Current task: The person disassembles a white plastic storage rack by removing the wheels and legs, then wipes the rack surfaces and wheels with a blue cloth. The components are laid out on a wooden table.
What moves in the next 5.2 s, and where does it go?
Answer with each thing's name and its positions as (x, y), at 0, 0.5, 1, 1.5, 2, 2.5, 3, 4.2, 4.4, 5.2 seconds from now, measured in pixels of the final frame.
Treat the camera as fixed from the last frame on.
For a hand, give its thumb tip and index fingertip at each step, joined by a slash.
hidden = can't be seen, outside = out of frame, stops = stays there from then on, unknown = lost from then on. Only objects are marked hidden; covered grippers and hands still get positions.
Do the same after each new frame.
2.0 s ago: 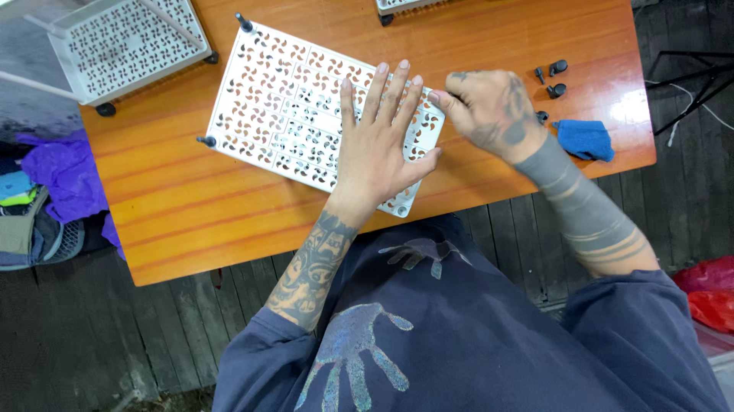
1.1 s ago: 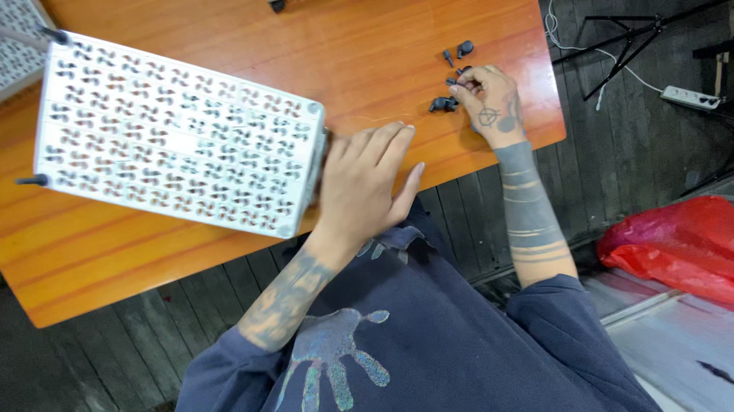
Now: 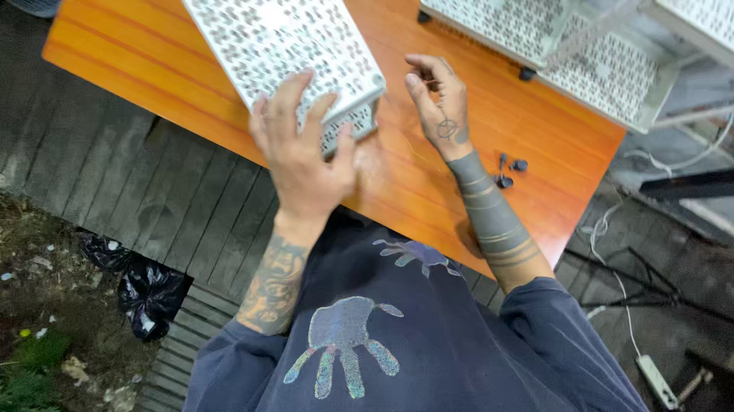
white perforated deep tray: (281, 29) (202, 14) (218, 21) (187, 15) (192, 18) (187, 13) (195, 30) (192, 32) (207, 25) (254, 34)
white perforated shelf tray: (350, 124) (278, 145) (288, 105) (209, 110) (198, 107) (185, 98) (216, 110) (215, 111) (251, 112) hidden
white plastic pole: hidden hidden hidden (135, 96) (137, 97) (152, 100) (169, 103) (135, 106) (140, 106) hidden
small black wheel peg: hidden hidden outside (306, 81) (313, 89) (310, 90) (430, 138) hidden hidden (471, 158)
small black wheel peg: hidden hidden hidden outside outside outside hidden hidden outside (353, 82)
left hand: (345, 133)/(330, 101) (255, 107)/(225, 71) (252, 122)/(222, 43) (310, 107)/(304, 27) (316, 112)/(320, 35) (312, 112)/(318, 34) (333, 134)/(333, 106) (323, 77)/(317, 26) (321, 32)/outside (333, 126)/(348, 59)
right hand: (409, 81)/(408, 62) (284, 144)/(285, 104) (351, 47)/outside (310, 101)/(320, 81) (313, 89)/(326, 89) (320, 72)/(325, 74) (433, 142)/(441, 141) (343, 32)/(355, 20) outside (353, 82)/(366, 87)

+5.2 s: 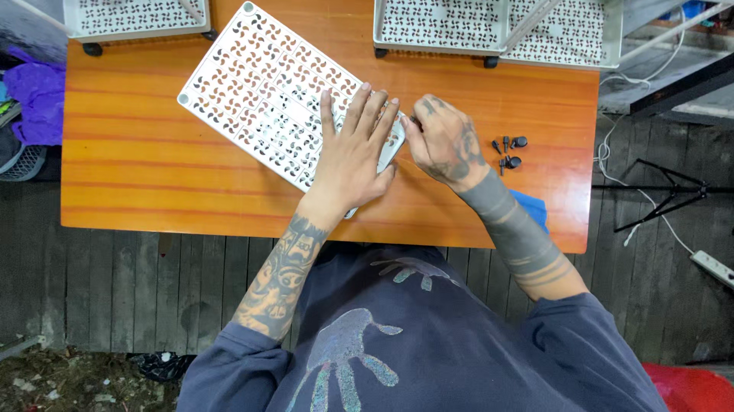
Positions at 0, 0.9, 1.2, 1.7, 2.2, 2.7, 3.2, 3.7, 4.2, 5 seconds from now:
white perforated deep tray: (294, 109) (292, 105) (293, 108) (289, 117) (261, 132) (318, 130) (300, 96) (242, 95) (259, 125) (241, 127)
white perforated shelf tray: hidden hidden hidden (387, 171) (359, 174) (381, 173) (388, 167) (386, 117) (393, 130) (375, 126)
white plastic pole: hidden hidden hidden hidden (329, 218) (336, 216) (344, 213) (317, 202) hidden hidden
white plastic pole: hidden hidden hidden hidden hidden hidden (416, 117) (338, 177) (348, 205) (346, 203)
white plastic pole: hidden hidden hidden hidden hidden hidden hidden (329, 17) (336, 49) (333, 57)
white plastic pole: hidden hidden hidden hidden hidden hidden hidden (311, 80) (325, 88) (302, 84)
small black wheel peg: (406, 118) (403, 112) (404, 117) (505, 119) (494, 144) (503, 139) stops
left hand: (394, 164)/(393, 99) (393, 163)/(390, 95) (393, 160)/(394, 93) (398, 167)/(395, 107) (469, 211)/(477, 180) (365, 229)/(359, 228) (331, 211)/(280, 188) (273, 182)/(243, 153) (270, 214)/(264, 176) (271, 171)/(253, 127)
right hand: (405, 118)/(419, 118) (398, 115)/(418, 117) (403, 108)/(420, 114) (506, 120)/(514, 121) (483, 161)/(485, 152) (402, 152)/(399, 126) (411, 129)/(409, 130) (340, 184)/(339, 171) (290, 214)/(289, 194) (278, 218)/(292, 208)

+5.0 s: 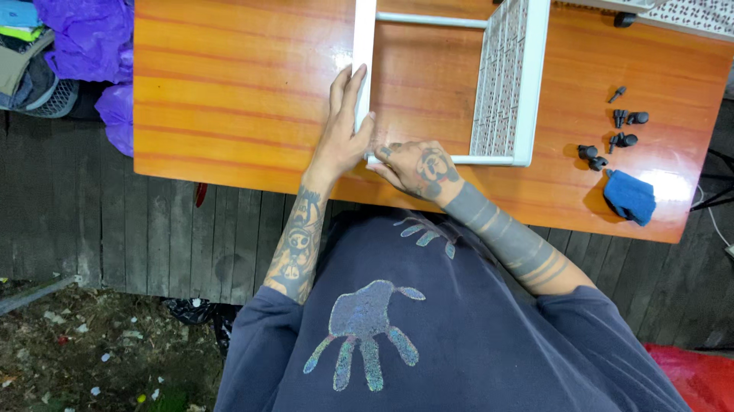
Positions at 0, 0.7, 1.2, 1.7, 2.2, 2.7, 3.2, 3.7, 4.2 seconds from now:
white perforated deep tray: (364, 63) (367, 101) (365, 120) (369, 128) (363, 60) (382, 98) (382, 109) (369, 112) (350, 78)
white perforated shelf tray: (512, 78) (509, 85) (508, 111) (515, 112) (566, 31) (554, 77) (545, 58) (546, 49) (530, 21)
white plastic pole: hidden (432, 175) (429, 184) (435, 186) outside (438, 73) (440, 79) (432, 78) outside
white plastic pole: (447, 160) (440, 182) (446, 200) (455, 210) (437, 173) (409, 161) hidden hidden hidden
white plastic pole: outside (444, 3) (445, 31) (446, 38) (487, 94) (481, 162) (457, 152) (479, 139) (448, 154)
white plastic pole: (430, 21) (397, 45) (413, 53) (391, 60) (428, 43) (478, 21) (471, 11) (464, 2) (491, 50)
left hand: (369, 118)/(362, 66) (376, 44)/outside (376, 69)/(360, 12) (375, 77)/(357, 20) (384, 111)/(370, 74) (360, 132)/(321, 59) (390, 91)/(346, 19) (380, 89)/(356, 28) (391, 133)/(372, 78)
right hand: (371, 169)/(383, 160) (376, 18)/(382, 1) (371, 32)/(386, 34) (372, 43)/(392, 43) (408, 109)/(420, 93) (427, 191)/(424, 162) (383, 56)/(388, 39) (380, 51)/(416, 43) (405, 102)/(422, 78)

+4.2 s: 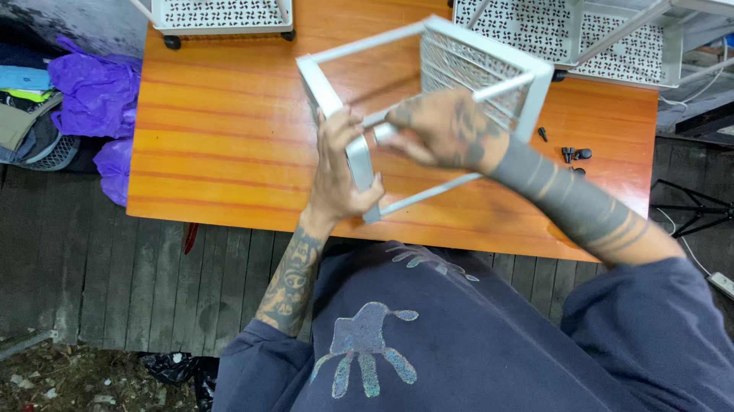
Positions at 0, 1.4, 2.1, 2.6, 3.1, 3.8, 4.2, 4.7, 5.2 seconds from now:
white perforated deep tray: (338, 132) (331, 169) (332, 173) (298, 169) (308, 167) (303, 173) stops
white perforated shelf tray: (487, 80) (462, 126) stops
white plastic pole: (367, 42) (380, 79) (377, 65) (415, 67) (513, 107) (658, 177) (644, 169) (578, 132) (586, 88)
white plastic pole: (430, 192) (413, 213) stops
white plastic pole: (456, 104) (433, 219) stops
left hand: (375, 175)/(357, 130) (333, 134)/(296, 88) (328, 137)/(289, 93) (259, 140)/(233, 109) (290, 131)/(260, 106) (650, 192)/(663, 167) (646, 173)/(647, 158) (555, 170)/(552, 150) (561, 176)/(558, 155)
right hand: (387, 149)/(399, 128) (318, 100)/(323, 96) (320, 109)/(335, 97) (365, 87)/(363, 72) (507, 108)/(501, 78) (672, 152)/(690, 126) (645, 154)/(645, 142) (564, 136)/(554, 121) (596, 145)/(603, 124)

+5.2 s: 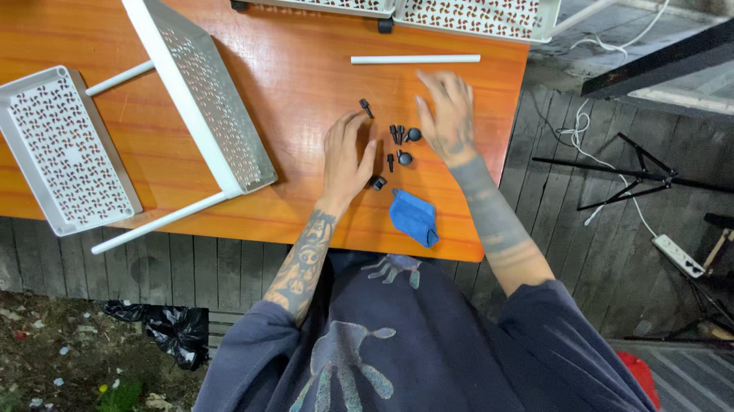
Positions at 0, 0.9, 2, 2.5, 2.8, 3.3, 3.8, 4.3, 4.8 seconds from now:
white perforated deep tray: (67, 150) (67, 150) (67, 150) (75, 124) (58, 134) stops
white perforated shelf tray: (204, 97) (204, 97) (155, 50) (246, 64) (264, 93) (236, 73) (209, 80) (208, 82) (215, 100)
white plastic pole: (119, 78) (119, 78) (86, 40) outside outside outside outside (192, 0) (183, 10)
white plastic pole: (198, 189) (198, 189) hidden (186, 156) (233, 161) (212, 147) (169, 143) (145, 125) (122, 103)
white plastic pole: (158, 223) (158, 223) (143, 179) (244, 156) (318, 170) (306, 162) (274, 154) (235, 162) (191, 186)
blue cloth: (414, 217) (417, 194) (427, 185) stops
left hand: (373, 142)/(364, 116) (376, 165)/(375, 139) (94, 160)/(81, 140) (108, 125)/(120, 110) (117, 110)/(169, 111) (151, 148)/(178, 134) (224, 173)/(221, 163) (247, 171)/(230, 144) (207, 182)/(203, 159)
right hand: (419, 101)/(421, 73) (413, 213)/(411, 185) (192, 142)/(202, 91) (288, 130)/(307, 95) (304, 149)/(322, 127) (299, 143)/(304, 124) (275, 188)/(279, 186) (219, 171)/(208, 165) (223, 162)/(207, 145)

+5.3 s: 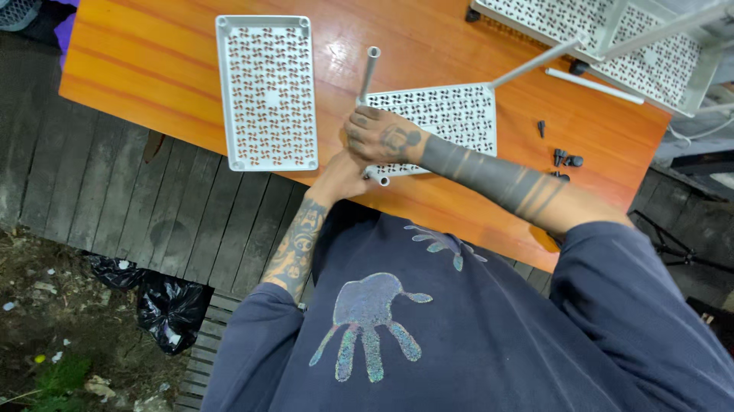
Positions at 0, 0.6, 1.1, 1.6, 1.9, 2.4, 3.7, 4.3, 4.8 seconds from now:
white perforated shelf tray: (434, 124) (427, 141) (432, 137) (427, 146) (427, 146) (427, 146) (415, 144) (416, 116) (412, 115)
white plastic pole: (536, 63) hidden hidden (526, 116) (526, 116) (526, 116) (502, 121) (512, 143) (527, 131)
white plastic pole: (368, 78) (419, 54) (440, 38) (629, 62) outside (609, 131) (612, 110) stops
white plastic pole: (380, 179) (371, 152) (381, 156) (355, 170) (355, 170) (355, 170) (341, 156) (350, 73) (343, 72)
left hand: (372, 179)/(382, 161) (379, 146)/(366, 122) (382, 144)/(371, 120) (378, 195)/(355, 197) (533, 207)/(544, 191) (561, 158)/(555, 124) (452, 170)/(445, 141) (463, 161)/(465, 134) (463, 159)/(461, 133)
right hand: (364, 147)/(354, 136) (392, 95)/(395, 92) (394, 80)/(401, 76) (566, 68)/(534, 47) (730, 126)/(728, 104) (566, 136)/(560, 119) (468, 139)/(473, 130) (475, 156)/(479, 155) (479, 159)/(486, 161)

